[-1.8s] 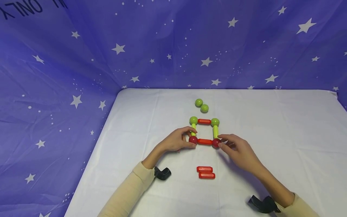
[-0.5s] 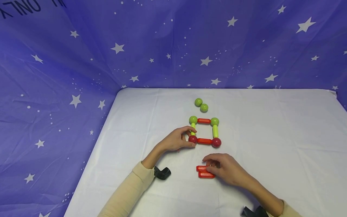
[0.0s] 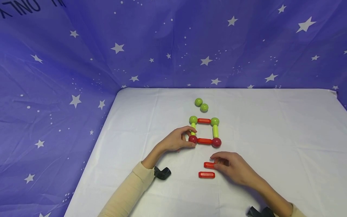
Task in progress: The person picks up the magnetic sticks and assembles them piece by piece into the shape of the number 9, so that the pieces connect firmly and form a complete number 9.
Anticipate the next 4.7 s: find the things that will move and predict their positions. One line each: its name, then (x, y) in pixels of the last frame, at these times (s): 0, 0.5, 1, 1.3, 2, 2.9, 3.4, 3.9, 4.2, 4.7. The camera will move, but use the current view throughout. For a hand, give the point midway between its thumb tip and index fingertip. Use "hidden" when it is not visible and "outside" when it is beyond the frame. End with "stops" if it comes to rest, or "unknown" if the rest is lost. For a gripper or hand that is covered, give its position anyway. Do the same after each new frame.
red magnetic stick: (211, 165) (217, 165) (217, 164) (217, 163) (218, 160) (217, 155) stops
right hand: (212, 165) (215, 168) (214, 165) (215, 163) (216, 160) (215, 153) stops

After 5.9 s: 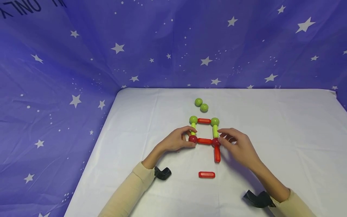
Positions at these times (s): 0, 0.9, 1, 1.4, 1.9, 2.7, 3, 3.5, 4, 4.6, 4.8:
green magnetic ball: (204, 108) (204, 108) (204, 108) (204, 108) (204, 108) (204, 108) (205, 109) (209, 114) (211, 121) (214, 133) (215, 138)
right hand: (218, 137) (205, 106) (204, 105) (203, 107) (204, 107) (204, 107) (205, 107) (208, 114) (210, 122) (213, 133) (214, 138)

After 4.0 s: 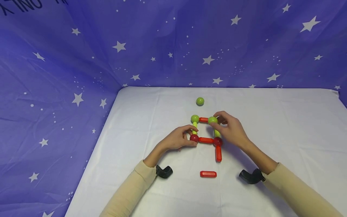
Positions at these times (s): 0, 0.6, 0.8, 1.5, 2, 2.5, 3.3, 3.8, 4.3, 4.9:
green magnetic ball: (213, 121) (216, 133) (217, 138) (220, 156) (220, 166) stops
right hand: (212, 122) (215, 133) (216, 138) (218, 159) (217, 169) stops

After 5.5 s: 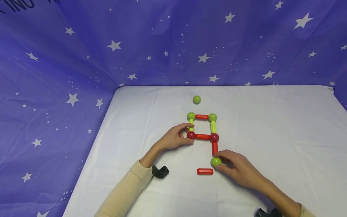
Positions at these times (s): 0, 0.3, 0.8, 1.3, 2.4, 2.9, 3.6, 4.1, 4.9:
red magnetic stick: (205, 171) (205, 171) (205, 171) (205, 171) (205, 172) (203, 167) (203, 161) stops
left hand: (193, 135) (192, 133) (189, 140) (199, 169) (200, 173) (198, 168) (198, 161) stops

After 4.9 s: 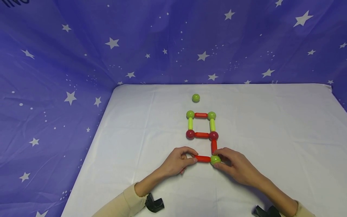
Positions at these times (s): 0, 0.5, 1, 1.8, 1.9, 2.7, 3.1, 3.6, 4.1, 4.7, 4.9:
green magnetic ball: (196, 98) (196, 98) (196, 98) (196, 98) (196, 98) (196, 98) (196, 97) (195, 97) (190, 98) (180, 107) (177, 112)
left hand: (197, 159) (197, 157) (193, 133) (187, 102) (189, 99) (197, 94) (196, 96) (194, 95) (190, 97) (180, 105) (178, 111)

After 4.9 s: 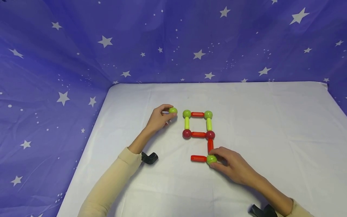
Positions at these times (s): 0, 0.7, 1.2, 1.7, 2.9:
green magnetic ball: (173, 112) (178, 139) (180, 155) (184, 159) (186, 157)
left hand: (174, 110) (177, 140) (181, 157) (183, 161) (186, 160)

